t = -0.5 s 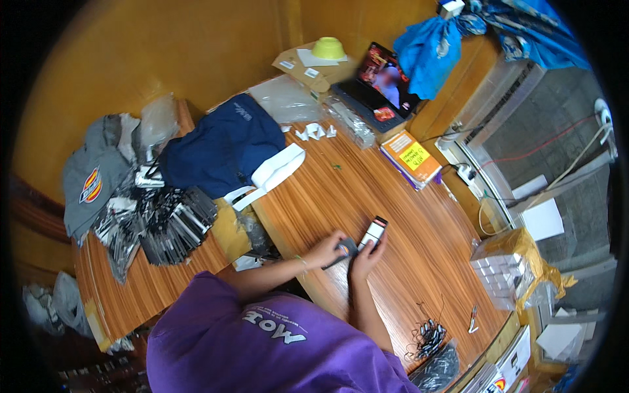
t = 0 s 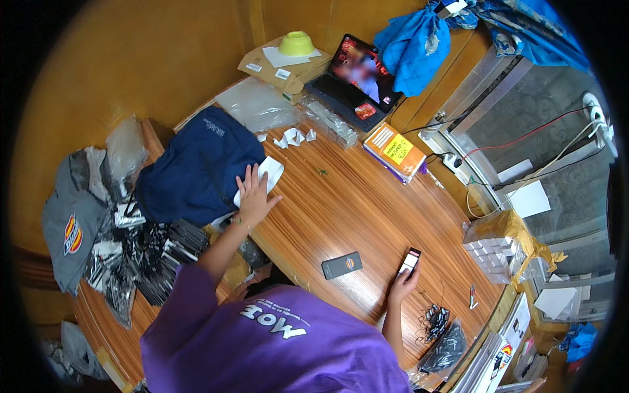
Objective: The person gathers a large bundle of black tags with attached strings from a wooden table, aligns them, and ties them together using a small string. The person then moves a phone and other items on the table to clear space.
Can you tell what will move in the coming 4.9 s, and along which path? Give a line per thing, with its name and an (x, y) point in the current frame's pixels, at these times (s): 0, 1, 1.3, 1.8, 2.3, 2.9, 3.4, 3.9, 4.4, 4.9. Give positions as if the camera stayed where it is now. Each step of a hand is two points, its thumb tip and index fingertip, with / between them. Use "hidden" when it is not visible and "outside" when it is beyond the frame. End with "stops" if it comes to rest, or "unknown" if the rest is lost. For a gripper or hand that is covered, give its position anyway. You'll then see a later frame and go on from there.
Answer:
narrow tag with white label: (409, 262) (410, 245) (352, 165) (310, 168) (283, 137) (286, 142) (314, 151) (265, 184) (257, 188) (256, 188)
long white backing paper strip: (265, 177) (262, 182) (265, 178) (247, 221) (229, 256) (236, 256) stops
crumpled white paper scraps: (293, 138) (293, 138) (293, 138) (293, 138) (306, 134) (304, 128) (305, 137) stops
left hand: (281, 193)/(272, 171) (352, 182)/(354, 161) (262, 202)/(250, 169) (226, 224)/(228, 208) (207, 251)/(207, 244) (216, 255)/(215, 246) (216, 253)/(215, 243) (214, 246)/(214, 239) stops
right hand: (409, 270)/(419, 262) (408, 252)/(415, 243) (364, 172)/(362, 158) (319, 171)/(312, 160) (294, 140)/(288, 129) (295, 143)/(288, 136) (321, 156)/(316, 146) (274, 178)/(264, 177) stops

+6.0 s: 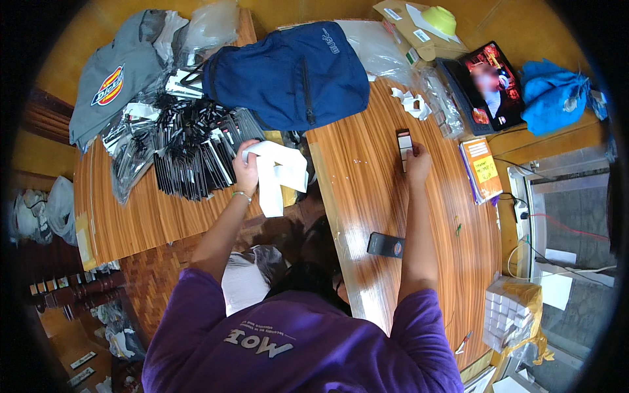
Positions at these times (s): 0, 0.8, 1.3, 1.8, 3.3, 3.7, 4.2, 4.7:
narrow tag with white label: (405, 148) (324, 177) (319, 203) (342, 206) (394, 286) stops
long white backing paper strip: (278, 170) (278, 170) (274, 179) (279, 175) (353, 189) (428, 171) (401, 229) (390, 237)
left hand: (250, 154)/(256, 144) (252, 152)/(258, 144) (252, 151)/(258, 143) (254, 147)/(258, 140) (346, 193)/(367, 179) (428, 177)/(440, 155) (363, 211)/(399, 169) (323, 159)/(338, 156)
right hand: (403, 149)/(406, 142) (338, 177)/(331, 167) (335, 197)/(330, 190) (341, 222)/(340, 213) (393, 281)/(407, 284) (370, 197)/(406, 182) (409, 229)/(400, 222) (399, 233)/(394, 232)

